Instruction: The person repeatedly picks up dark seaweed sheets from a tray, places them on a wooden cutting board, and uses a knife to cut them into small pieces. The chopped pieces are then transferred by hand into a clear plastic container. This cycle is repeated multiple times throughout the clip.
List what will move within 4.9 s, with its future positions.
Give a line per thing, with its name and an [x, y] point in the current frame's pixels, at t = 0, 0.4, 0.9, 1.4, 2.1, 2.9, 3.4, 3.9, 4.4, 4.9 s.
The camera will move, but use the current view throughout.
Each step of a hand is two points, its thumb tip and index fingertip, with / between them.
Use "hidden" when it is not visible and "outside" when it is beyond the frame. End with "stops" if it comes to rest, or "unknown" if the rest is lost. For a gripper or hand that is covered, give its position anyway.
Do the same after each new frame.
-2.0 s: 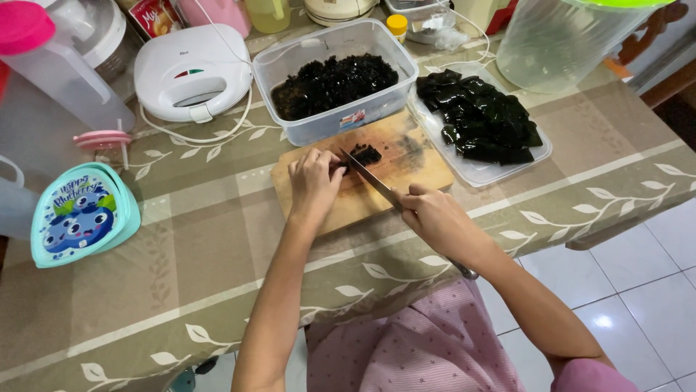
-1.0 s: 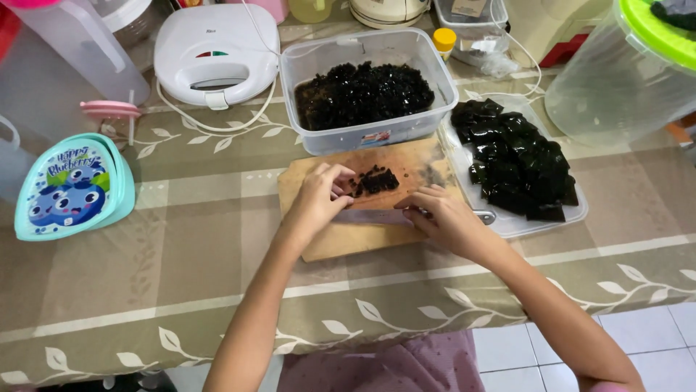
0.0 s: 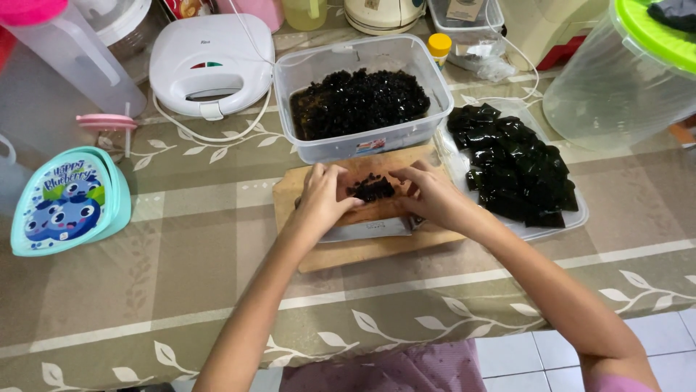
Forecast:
pile of chopped seaweed: [372, 188] [373, 189] [371, 186] [369, 154] [356, 94] hidden hidden hidden hidden hidden
small chopped seaweed bits: hidden hidden hidden [376, 183] [376, 183] [376, 183] [375, 189] [375, 195] [367, 189] [370, 164]
left hand: [361, 203]/[344, 175] [373, 208]/[360, 182] [382, 205]/[368, 179] [382, 173]/[373, 146] [349, 98]/[348, 90] [339, 106]/[349, 98] [345, 106]/[343, 86] [336, 148]/[331, 121] [328, 175]/[313, 147] [327, 176]/[313, 146]
right hand: [399, 202]/[394, 178] [380, 200]/[376, 180] [372, 196]/[368, 175] [373, 166]/[368, 142] [371, 100]/[361, 89] [377, 147]/[367, 153] [369, 186]/[352, 184] [374, 202]/[368, 198] [372, 193]/[362, 191] [374, 185]/[368, 182]

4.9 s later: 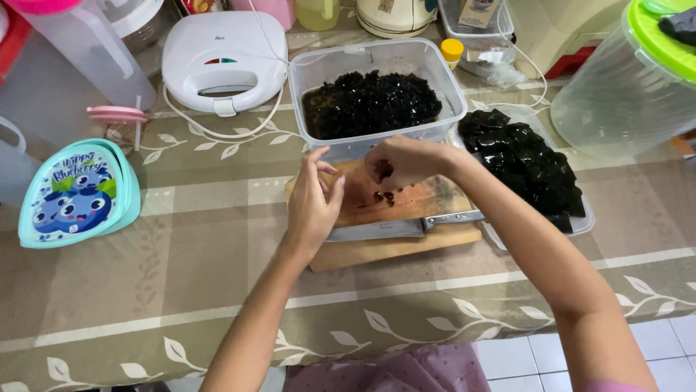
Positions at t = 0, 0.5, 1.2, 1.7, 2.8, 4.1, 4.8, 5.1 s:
small chopped seaweed bits: [384, 170] [380, 99] hidden hidden hidden hidden hidden hidden
left hand: [340, 180]/[327, 150] [339, 179]/[328, 153] [340, 183]/[336, 160] [340, 180]/[338, 164] [358, 193]/[362, 178] [411, 190]/[409, 183] [380, 140]/[383, 135] [350, 117]/[348, 116]
right hand: [386, 190]/[380, 187] [392, 105]/[371, 99] [388, 107]/[379, 107] [376, 170]/[368, 173] [393, 203]/[389, 201] [392, 107]/[386, 106] [415, 157]/[406, 152] [402, 199]/[385, 201]

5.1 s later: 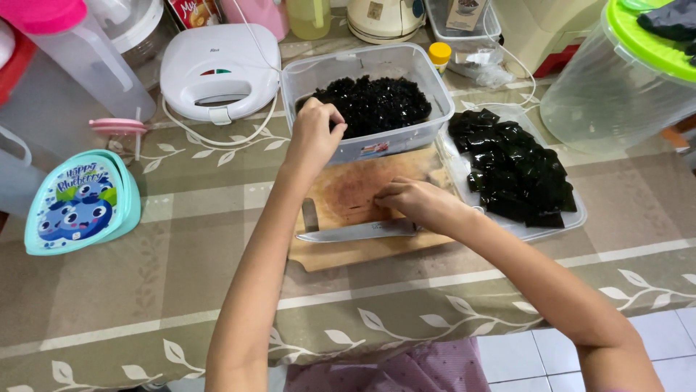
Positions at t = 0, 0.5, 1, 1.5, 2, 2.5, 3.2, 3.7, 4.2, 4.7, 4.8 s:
dark seaweed sheet: hidden hidden hidden hidden hidden hidden [494, 182] [499, 175] [395, 181] [358, 208] [360, 208]
left hand: [341, 126]/[340, 124] [343, 137]/[349, 116] [332, 179]/[336, 159] [330, 179]/[333, 158] [345, 183]/[349, 169] [462, 193]/[461, 178] [472, 190]/[467, 177] [471, 180]/[468, 172] [387, 191]/[384, 179] [349, 220]/[347, 210] [350, 223]/[348, 213]
right hand: [393, 204]/[377, 207] [394, 210]/[388, 210] [394, 201]/[390, 200] [382, 110]/[367, 115] [430, 117]/[416, 107] [493, 185]/[494, 175] [497, 185]/[497, 174] [486, 194]/[487, 169] [399, 185]/[401, 181] [373, 200]/[368, 199] [378, 197]/[373, 199]

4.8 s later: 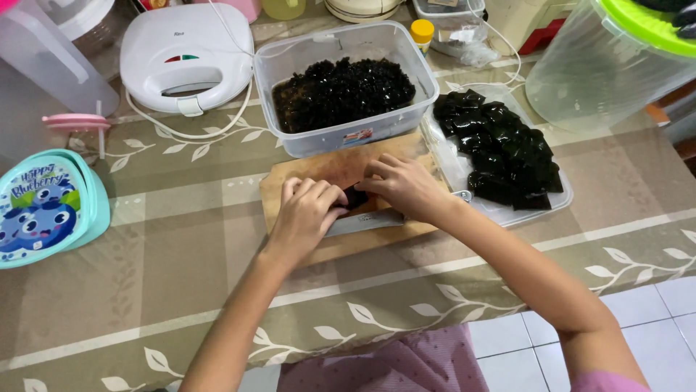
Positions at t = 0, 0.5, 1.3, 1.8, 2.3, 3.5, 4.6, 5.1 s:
steel kitchen knife: [380, 219] [381, 220] [381, 171] [380, 175] [376, 176] [383, 175] [386, 176] [381, 180]
left hand: [343, 213]/[341, 202] [309, 181]/[308, 176] [323, 187]/[330, 182] [365, 221]/[365, 204] [365, 222]/[365, 204] [366, 219]/[364, 207] [363, 215]/[364, 208] [362, 214]/[364, 206]
right hand: [370, 185]/[365, 187] [400, 227]/[402, 208] [397, 163]/[394, 161] [393, 166]/[389, 164] [388, 169]/[390, 169] [395, 165]/[394, 169] [397, 167]/[397, 169] [391, 171]/[396, 174]

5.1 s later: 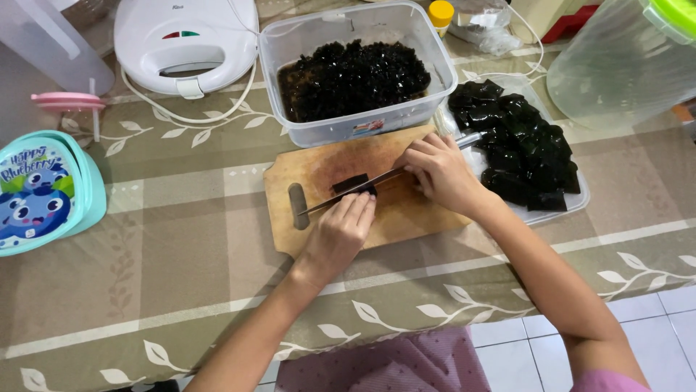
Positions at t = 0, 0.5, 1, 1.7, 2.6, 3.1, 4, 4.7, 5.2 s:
steel kitchen knife: [391, 174] [400, 167] [398, 174] [405, 169] [406, 175] [412, 175] [403, 172] [446, 214] [423, 217]
dark seaweed sheet: [353, 187] [352, 186] [353, 187] [353, 184] [352, 185] [354, 183] [354, 184] [366, 185] [371, 172]
left hand: [371, 209]/[372, 201] [371, 212]/[373, 202] [367, 209]/[372, 206] [366, 213]/[374, 208] [368, 211]/[372, 211] [367, 211]/[370, 203] [338, 191]/[349, 182] [373, 196]/[364, 171] [376, 186]/[367, 163]
right hand: [403, 165]/[407, 168] [416, 161]/[414, 159] [410, 168]/[410, 168] [422, 161]/[421, 162] [420, 166]/[419, 169] [429, 166]/[427, 167] [417, 163]/[417, 163] [459, 228]/[460, 218] [432, 234]/[434, 227]

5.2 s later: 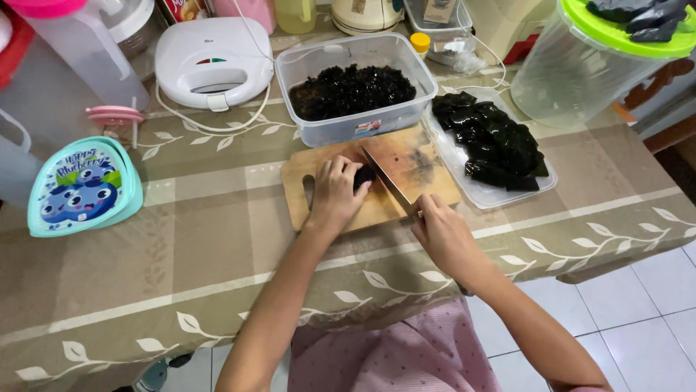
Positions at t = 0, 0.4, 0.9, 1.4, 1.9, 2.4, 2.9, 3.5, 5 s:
right hand: [418, 221]/[419, 215] [409, 219]/[412, 211] [411, 221]/[412, 217] [410, 224]/[413, 219] [403, 214]/[404, 208] [407, 212]/[409, 205] [407, 214]/[412, 209] [396, 207]/[403, 206] [410, 222]/[413, 217]

